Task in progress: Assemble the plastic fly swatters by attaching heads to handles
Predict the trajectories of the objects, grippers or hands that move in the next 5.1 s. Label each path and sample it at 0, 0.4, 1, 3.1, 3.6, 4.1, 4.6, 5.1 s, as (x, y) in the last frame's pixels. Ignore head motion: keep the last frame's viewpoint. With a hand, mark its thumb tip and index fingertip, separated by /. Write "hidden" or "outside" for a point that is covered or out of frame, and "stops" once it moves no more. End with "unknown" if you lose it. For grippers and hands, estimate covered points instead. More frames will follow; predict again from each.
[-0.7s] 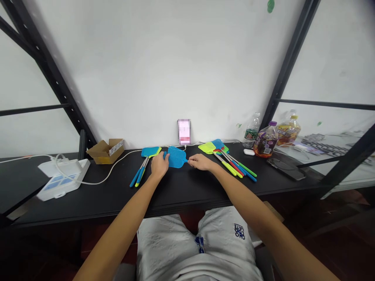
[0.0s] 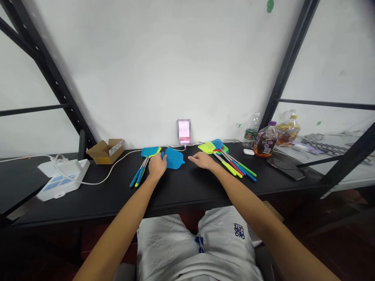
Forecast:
blue fly swatter: (175, 159) (182, 162) (186, 167) (179, 157) (180, 156) (209, 137) (207, 143) (207, 142)
left hand: (166, 155)/(164, 158) (176, 159)/(171, 163) (183, 164)/(177, 166) (171, 154)/(167, 157) (173, 153)/(174, 154) (180, 160)/(180, 163) (181, 161)/(182, 162) (183, 162)/(184, 162)
right hand: (188, 157)/(198, 164) (189, 156)/(195, 163) (188, 160)/(192, 163) (191, 161)/(189, 161) (190, 160)/(190, 162) (208, 137)/(205, 142) stops

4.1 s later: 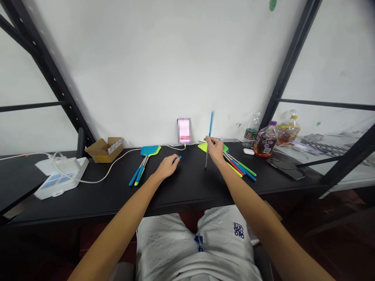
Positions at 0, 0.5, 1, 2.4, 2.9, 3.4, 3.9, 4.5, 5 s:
blue fly swatter: (210, 136) (207, 142) (207, 141) (146, 157) (146, 157) (145, 156) (143, 159) stops
lime green fly swatter: (216, 154) (216, 154) (216, 154) (216, 154) (216, 154) (216, 154) (215, 152) (216, 140) (203, 145)
left hand: (180, 159)/(180, 162) (181, 160)/(182, 161) (183, 161)/(184, 161) (138, 167)/(135, 168) (141, 167)/(135, 171) (144, 165)/(136, 168) (184, 159)/(179, 162) (186, 160)/(182, 163) (193, 157)/(191, 159)

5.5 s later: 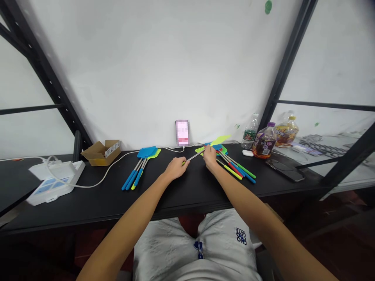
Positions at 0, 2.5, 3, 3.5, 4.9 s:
lime green fly swatter: (206, 149) (181, 153) (181, 154) (182, 155) (206, 135)

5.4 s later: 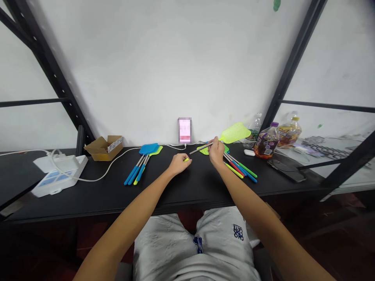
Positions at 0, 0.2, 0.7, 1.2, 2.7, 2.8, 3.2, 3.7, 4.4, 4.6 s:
lime green fly swatter: (219, 141) (217, 141) (215, 142) (205, 144) (141, 155) (142, 154) (143, 154) (141, 158) stops
lime green fly swatter: (223, 162) (223, 162) (223, 162) (223, 162) (213, 156) (211, 155) (207, 143) (224, 141) (220, 146) (221, 145)
left hand: (191, 160)/(189, 164) (191, 160)/(186, 164) (192, 161)/(186, 165) (192, 160)/(185, 164) (141, 163)/(136, 160) (141, 163)/(136, 160) (143, 156)/(138, 158) (173, 156)/(170, 156) (199, 162)/(196, 163) (199, 163)/(196, 163)

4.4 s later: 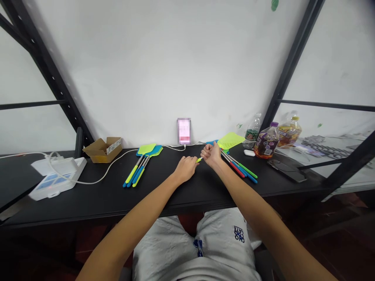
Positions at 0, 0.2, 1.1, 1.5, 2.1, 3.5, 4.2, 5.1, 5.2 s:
left hand: (198, 163)/(196, 164) (198, 164)/(196, 165) (198, 165)/(196, 165) (197, 165)/(194, 164) (197, 165)/(195, 165) (200, 168)/(197, 168) (202, 171)/(197, 171) (196, 164)/(193, 166) (195, 162)/(191, 165)
right hand: (214, 141)/(211, 148) (215, 140)/(212, 148) (217, 140)/(216, 146) stops

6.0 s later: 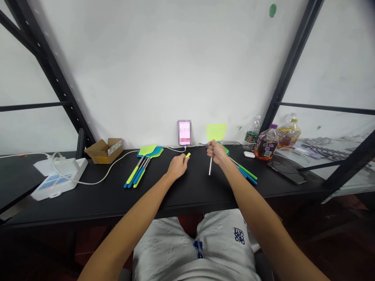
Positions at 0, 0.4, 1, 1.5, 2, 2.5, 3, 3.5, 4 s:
lime green fly swatter: (214, 140) (190, 155) (185, 161) (183, 161) (180, 159) stops
left hand: (188, 158)/(186, 163) (175, 149)/(176, 152) (175, 149)/(174, 152) (173, 150)/(172, 153) (169, 149)/(168, 152) stops
right hand: (211, 139)/(211, 144) (194, 160)/(202, 164) (190, 166)/(195, 170) (192, 167)/(196, 169) (190, 163)/(199, 168) (190, 160)/(198, 167) (191, 159)/(196, 167) (189, 160)/(195, 168) (190, 160)/(194, 169)

